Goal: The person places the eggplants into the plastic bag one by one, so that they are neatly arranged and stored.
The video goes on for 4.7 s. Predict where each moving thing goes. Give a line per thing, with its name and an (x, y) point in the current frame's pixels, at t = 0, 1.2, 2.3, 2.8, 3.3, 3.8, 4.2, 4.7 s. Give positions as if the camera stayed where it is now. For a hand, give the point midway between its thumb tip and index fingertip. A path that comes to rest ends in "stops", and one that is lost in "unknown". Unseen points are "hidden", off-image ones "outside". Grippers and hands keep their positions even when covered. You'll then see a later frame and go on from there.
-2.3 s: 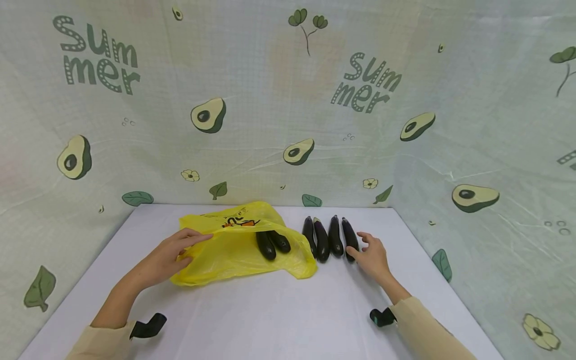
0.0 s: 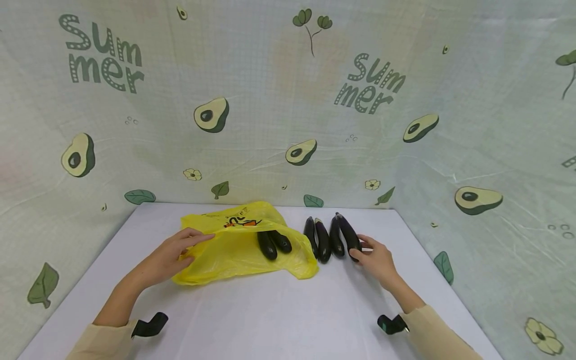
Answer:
dark purple eggplant: (350, 237) (316, 243) (287, 254) (281, 257) (275, 257) (267, 254) (263, 251) (259, 250)
right hand: (358, 247) (326, 254) (295, 266) (289, 270) (282, 269) (272, 264) (266, 262) (261, 259)

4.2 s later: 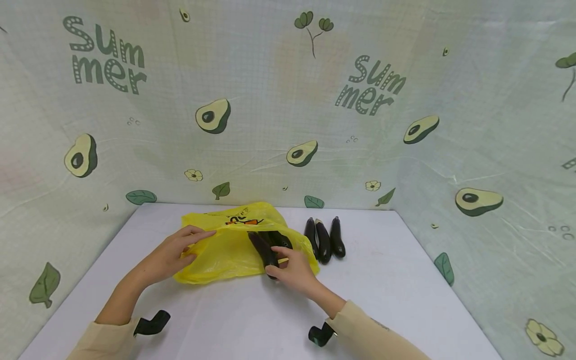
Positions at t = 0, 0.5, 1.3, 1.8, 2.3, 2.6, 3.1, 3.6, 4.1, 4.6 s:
dark purple eggplant: (264, 251) (260, 250) (258, 250) (258, 251) (258, 250) (256, 248) (255, 247) stops
right hand: (267, 263) (262, 260) (259, 260) (259, 263) (258, 264) (256, 262) (255, 259) (256, 256) (255, 253) (255, 251)

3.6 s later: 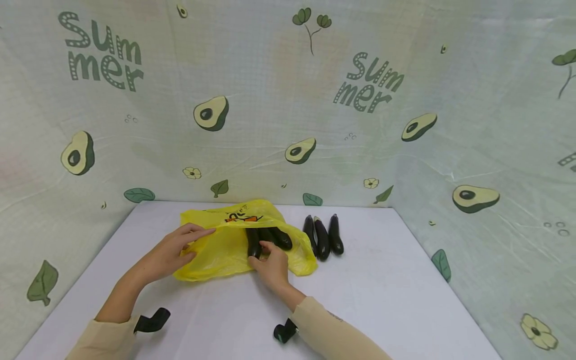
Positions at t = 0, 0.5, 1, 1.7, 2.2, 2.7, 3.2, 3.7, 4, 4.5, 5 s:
right hand: (254, 253) (254, 250) (254, 248) (254, 249) (266, 252) (304, 249) (334, 242) (341, 241) stops

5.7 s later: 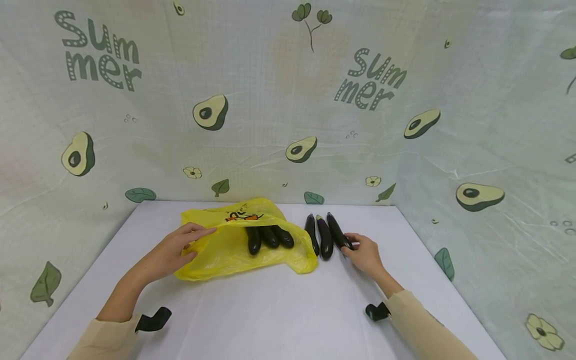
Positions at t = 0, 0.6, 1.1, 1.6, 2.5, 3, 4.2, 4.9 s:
dark purple eggplant: (339, 233) (340, 234) (342, 234) (344, 235) (330, 235) (315, 237) (282, 254) (268, 252)
right hand: (347, 244) (349, 245) (353, 245) (355, 246) (343, 248) (329, 253) (296, 268) (278, 265)

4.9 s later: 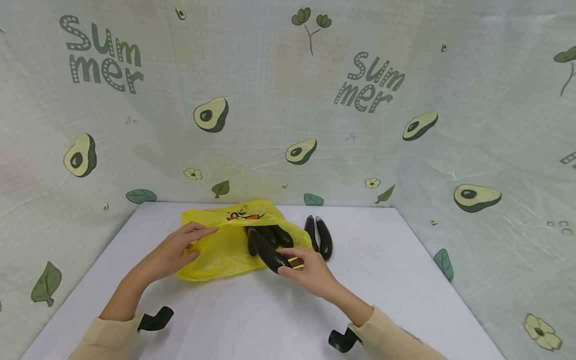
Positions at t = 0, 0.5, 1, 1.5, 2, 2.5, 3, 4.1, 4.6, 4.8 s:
dark purple eggplant: (268, 252) (258, 252) (252, 251) (248, 250) (246, 250) (244, 248) stops
right hand: (278, 266) (266, 266) (259, 264) (254, 262) (251, 262) (248, 261) stops

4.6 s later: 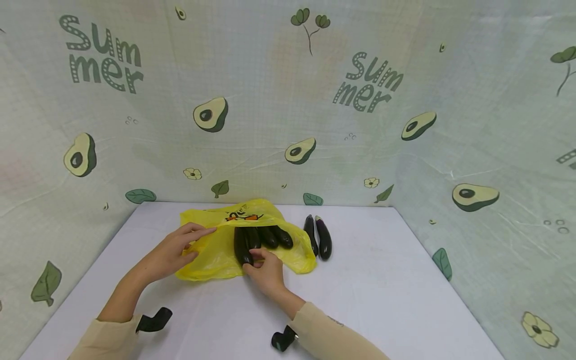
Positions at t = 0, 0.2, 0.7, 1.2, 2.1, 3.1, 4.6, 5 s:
right hand: (245, 263) (245, 262) (245, 260) (244, 257) (244, 254) (259, 257) (327, 243) (328, 244)

